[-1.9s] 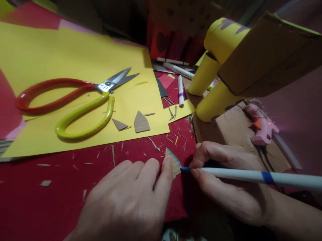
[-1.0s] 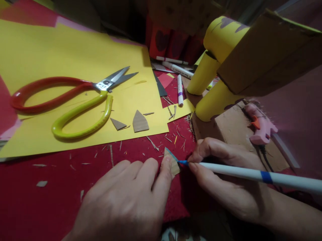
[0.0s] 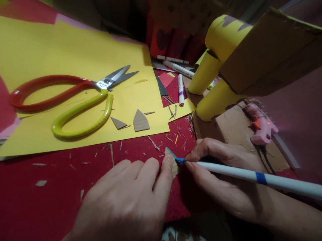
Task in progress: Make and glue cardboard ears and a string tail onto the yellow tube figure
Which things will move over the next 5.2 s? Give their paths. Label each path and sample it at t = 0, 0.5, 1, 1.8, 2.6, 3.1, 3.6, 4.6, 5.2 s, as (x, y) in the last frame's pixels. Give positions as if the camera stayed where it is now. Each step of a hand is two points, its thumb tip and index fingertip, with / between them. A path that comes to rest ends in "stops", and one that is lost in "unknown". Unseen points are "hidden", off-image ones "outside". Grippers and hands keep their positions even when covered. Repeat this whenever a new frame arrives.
white marker with blue tip and band: (246, 175) (251, 177) (254, 178) (255, 181) (260, 177) (257, 179) (257, 178) (259, 184) (261, 179)
left hand: (163, 179)/(169, 157) (167, 179)/(169, 159) (169, 180)/(169, 160) (163, 179)/(167, 162) (159, 178)/(167, 161) (160, 179)/(167, 162) (164, 182)/(165, 165) (156, 183)/(166, 163) (154, 183)/(165, 163)
right hand: (192, 160)/(194, 170) (197, 165)/(198, 175) (200, 166)/(200, 177) (199, 169)/(200, 181) (201, 167)/(203, 178) (201, 167)/(202, 178) (200, 165)/(200, 176) (203, 173)/(203, 184) (200, 172)/(203, 182)

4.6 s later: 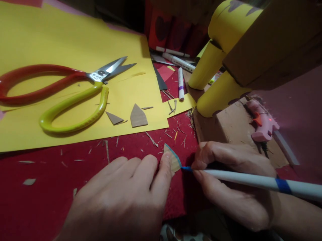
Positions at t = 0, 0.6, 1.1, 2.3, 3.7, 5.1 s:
white marker with blue tip and band: (263, 182) (264, 177) (264, 175) (260, 178) (260, 178) (244, 165)
left hand: (154, 180)/(164, 160) (152, 181)/(164, 160) (152, 179)/(165, 160) (160, 176)/(165, 159) (159, 178)/(163, 163) (159, 194)/(172, 163)
right hand: (203, 170)/(203, 182) (200, 169)/(203, 180) (200, 165)/(202, 175) (200, 168)/(203, 180) (200, 170)/(201, 181) (188, 154)/(189, 156)

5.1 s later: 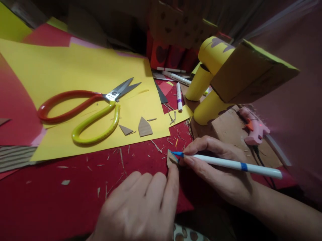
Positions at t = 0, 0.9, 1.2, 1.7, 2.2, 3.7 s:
white marker with blue tip and band: (229, 164) (214, 154) (216, 157) stops
left hand: (165, 189)/(174, 165) (171, 192)/(173, 175) (170, 192)/(173, 174) (171, 192)/(174, 173) (172, 187)/(175, 171) (170, 187)/(174, 174)
right hand: (187, 157)/(187, 159) (178, 153)/(180, 155) stops

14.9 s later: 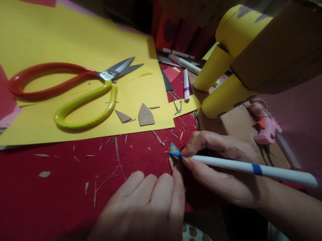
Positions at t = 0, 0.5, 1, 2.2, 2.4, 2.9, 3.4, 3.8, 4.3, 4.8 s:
white marker with blue tip and band: (241, 167) (242, 168) (252, 161) (235, 156) (236, 158) (243, 159) (242, 161) (246, 161) (243, 160) (239, 159)
left hand: (177, 186)/(174, 176) (176, 184)/(173, 179) (171, 184)/(174, 174) (179, 185)/(180, 169) (180, 182)/(180, 167) (177, 186)/(178, 171) (174, 184)/(178, 169) (176, 185)/(179, 169) (174, 185)/(179, 170) (173, 186)/(177, 172)
right hand: (187, 158)/(187, 163) (187, 161)/(188, 165) (189, 153)/(194, 154) (187, 151)/(189, 152) (189, 151)/(190, 153) (194, 151)/(194, 154) (194, 154)/(194, 157) (194, 152)/(195, 156) (192, 153)/(195, 157) (187, 151)/(190, 154)

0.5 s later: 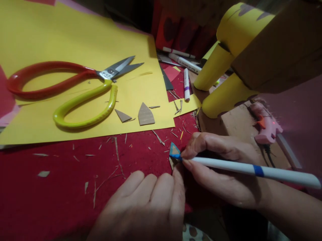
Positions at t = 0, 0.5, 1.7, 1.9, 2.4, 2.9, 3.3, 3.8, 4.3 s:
white marker with blue tip and band: (242, 168) (253, 161) (236, 156) (237, 158) (244, 159) (243, 160) (246, 161) (244, 160) (240, 159)
left hand: (176, 184)/(173, 179) (171, 184)/(175, 173) (179, 185)/(180, 169) (180, 182)/(180, 167) (177, 186)/(178, 171) (174, 184)/(178, 169) (176, 184)/(179, 169) (174, 185)/(179, 170) (173, 186)/(178, 172)
right hand: (187, 161)/(189, 165) (190, 152)/(194, 153) (188, 151)/(189, 151) (189, 151)/(190, 153) (194, 151)/(194, 154) (194, 154)/(195, 157) (194, 152)/(196, 156) (192, 152)/(195, 156) (187, 151)/(190, 154)

